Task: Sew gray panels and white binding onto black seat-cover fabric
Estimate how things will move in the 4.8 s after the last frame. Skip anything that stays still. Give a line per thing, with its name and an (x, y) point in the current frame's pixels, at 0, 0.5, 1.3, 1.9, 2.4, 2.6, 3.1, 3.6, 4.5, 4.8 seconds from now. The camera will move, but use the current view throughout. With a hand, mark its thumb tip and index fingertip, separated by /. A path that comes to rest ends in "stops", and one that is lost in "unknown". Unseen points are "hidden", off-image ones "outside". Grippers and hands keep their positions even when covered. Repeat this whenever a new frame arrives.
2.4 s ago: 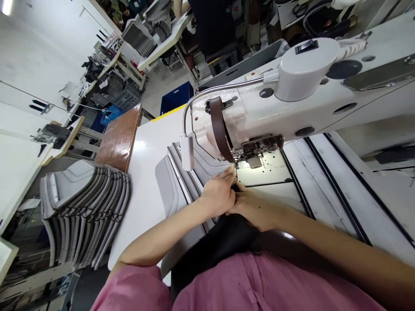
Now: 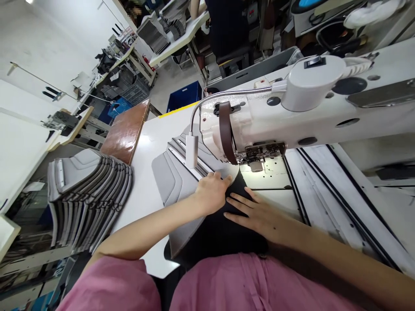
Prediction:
black seat-cover fabric with orange stripe: (224, 232) (225, 235) (224, 234) (205, 233) (192, 216) (191, 216) (214, 231) (200, 223) (207, 229) (209, 229)
gray padded panel: (185, 181) (187, 177) (185, 173) (186, 174) (189, 170) (187, 172) (197, 168) (196, 165) (188, 170) (190, 170)
left hand: (224, 190)/(230, 177) (232, 178)/(236, 179) (227, 202)/(235, 178) (231, 190)/(237, 174) (234, 201)/(235, 174) (235, 203)/(236, 173) (243, 201)/(239, 173) (241, 200)/(238, 176) (235, 196)/(237, 174) (233, 195)/(238, 176)
right hand: (249, 224)/(225, 215) (232, 213)/(224, 209) (243, 200)/(235, 169) (232, 217)/(229, 208) (234, 223)/(231, 217) (234, 225)/(231, 220) (234, 225)/(234, 222) (231, 220)/(233, 224) (231, 225)/(230, 217) (230, 225)/(229, 219)

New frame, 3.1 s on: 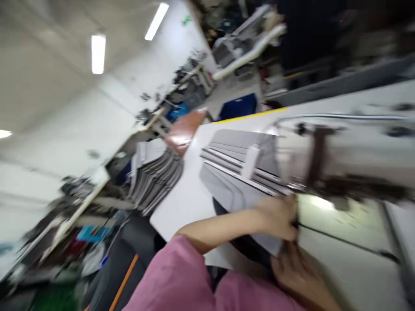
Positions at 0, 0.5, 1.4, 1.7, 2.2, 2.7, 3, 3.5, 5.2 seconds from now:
black seat-cover fabric with orange stripe: (250, 246) (234, 231) (242, 240) (244, 242) (235, 214) (236, 203) (238, 192) (236, 179) (234, 130)
gray padded panel: (243, 177) (243, 174) (234, 176) (236, 176) (231, 169) (230, 159) (232, 150) (230, 137) (203, 149)
left hand: (294, 231)/(293, 197) (291, 229)/(291, 201) (283, 220)/(290, 197) (282, 218)/(291, 200) (280, 227)/(289, 204) (279, 217)/(292, 213) (279, 203)/(292, 209) (279, 188)/(288, 192) (213, 129)/(210, 122)
right hand: (276, 252)/(274, 249) (272, 245)/(272, 250) (271, 250)/(270, 241) (269, 249)/(269, 243) (273, 250)/(269, 237) (271, 242)/(261, 232) (263, 234)/(260, 221) (257, 222)/(258, 200) outside

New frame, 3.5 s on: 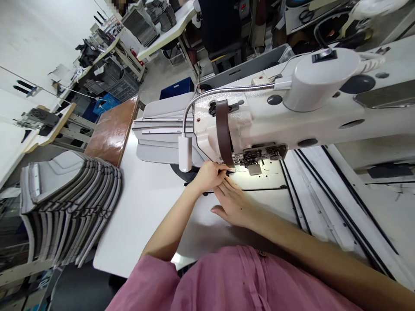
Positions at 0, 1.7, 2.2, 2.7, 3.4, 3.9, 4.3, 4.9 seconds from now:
black seat-cover fabric with orange stripe: (185, 175) (167, 122) (151, 180) (135, 240) (138, 231) (139, 228) (146, 232) (149, 236)
gray padded panel: (165, 131) (135, 153) (154, 169) (179, 206) (188, 218) (187, 219) (191, 219) (197, 221)
white binding strip with black edge: hidden (340, 195) (349, 207) (247, 287) (219, 248) (217, 246) (228, 248) (238, 250)
left hand: (223, 169)/(231, 170) (139, 125)/(133, 117) (182, 185)/(186, 181) (200, 166)/(206, 159) (215, 182)/(217, 171) (215, 181)/(219, 167) (228, 184)/(228, 169) (231, 184)/(233, 171)
right hand: (212, 208)/(209, 187) (333, 183)/(344, 194) (344, 183)/(346, 195) (233, 284)/(224, 230) (215, 232)/(211, 211) (219, 226)/(205, 215) (230, 234)/(216, 220) (238, 234)/(223, 221)

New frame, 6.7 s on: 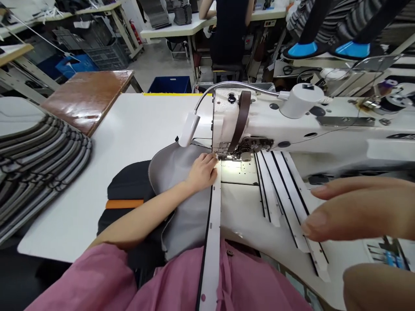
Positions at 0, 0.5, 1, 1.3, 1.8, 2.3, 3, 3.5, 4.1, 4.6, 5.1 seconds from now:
black seat-cover fabric with orange stripe: (128, 206) (127, 205) (129, 203) (136, 198) (147, 189) (154, 175) (151, 170) (153, 175) (156, 175) (159, 185) (157, 189)
gray padded panel: (183, 199) (183, 193) (178, 186) (180, 179) (186, 166) (183, 150) (189, 150) (186, 150) (180, 138) (176, 139) (174, 141)
white binding strip with black edge: (213, 229) (215, 230) (212, 223) (213, 217) (217, 204) (212, 187) (218, 167) (218, 168) (218, 161) hidden hidden
left hand: (216, 168)/(219, 164) (216, 169)/(216, 169) (215, 189)/(219, 176) (217, 180)/(220, 178) (218, 187)/(223, 178) (216, 169)/(215, 171) (213, 189)/(216, 186) (210, 191)/(217, 176) (215, 175)/(218, 167) (216, 170)/(216, 170) (215, 172)/(215, 173)

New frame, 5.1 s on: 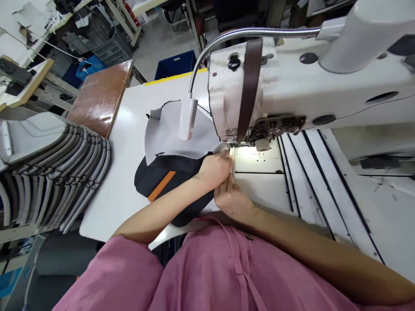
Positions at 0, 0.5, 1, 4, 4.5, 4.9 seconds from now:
black seat-cover fabric with orange stripe: (169, 186) (172, 179) (173, 167) hidden hidden hidden
gray padded panel: (178, 134) (175, 126) (171, 114) hidden hidden hidden
second black seat-cover fabric: hidden hidden hidden hidden (158, 183) (174, 187)
left hand: (228, 163)/(228, 163) (227, 157)/(227, 160) (222, 152)/(228, 149) unknown
right hand: (224, 188)/(222, 182) (225, 181)/(222, 171) (224, 178)/(216, 163) unknown

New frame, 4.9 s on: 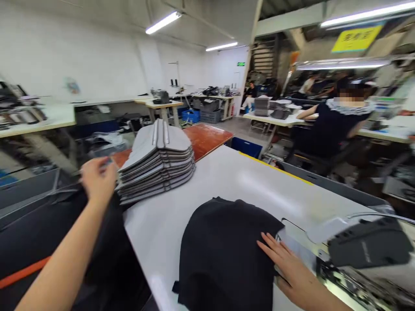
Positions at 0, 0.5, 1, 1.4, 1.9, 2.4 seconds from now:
second black seat-cover fabric: (227, 255) (214, 257) (238, 250) (230, 241) (237, 267) outside
second gray padded panel: (158, 141) (158, 141) (158, 141) (158, 141) (161, 143) (220, 242)
right hand: (281, 272)/(256, 241) (262, 250)/(249, 228) (270, 282)/(265, 270) (261, 256)/(250, 229) (271, 265)/(256, 254) outside

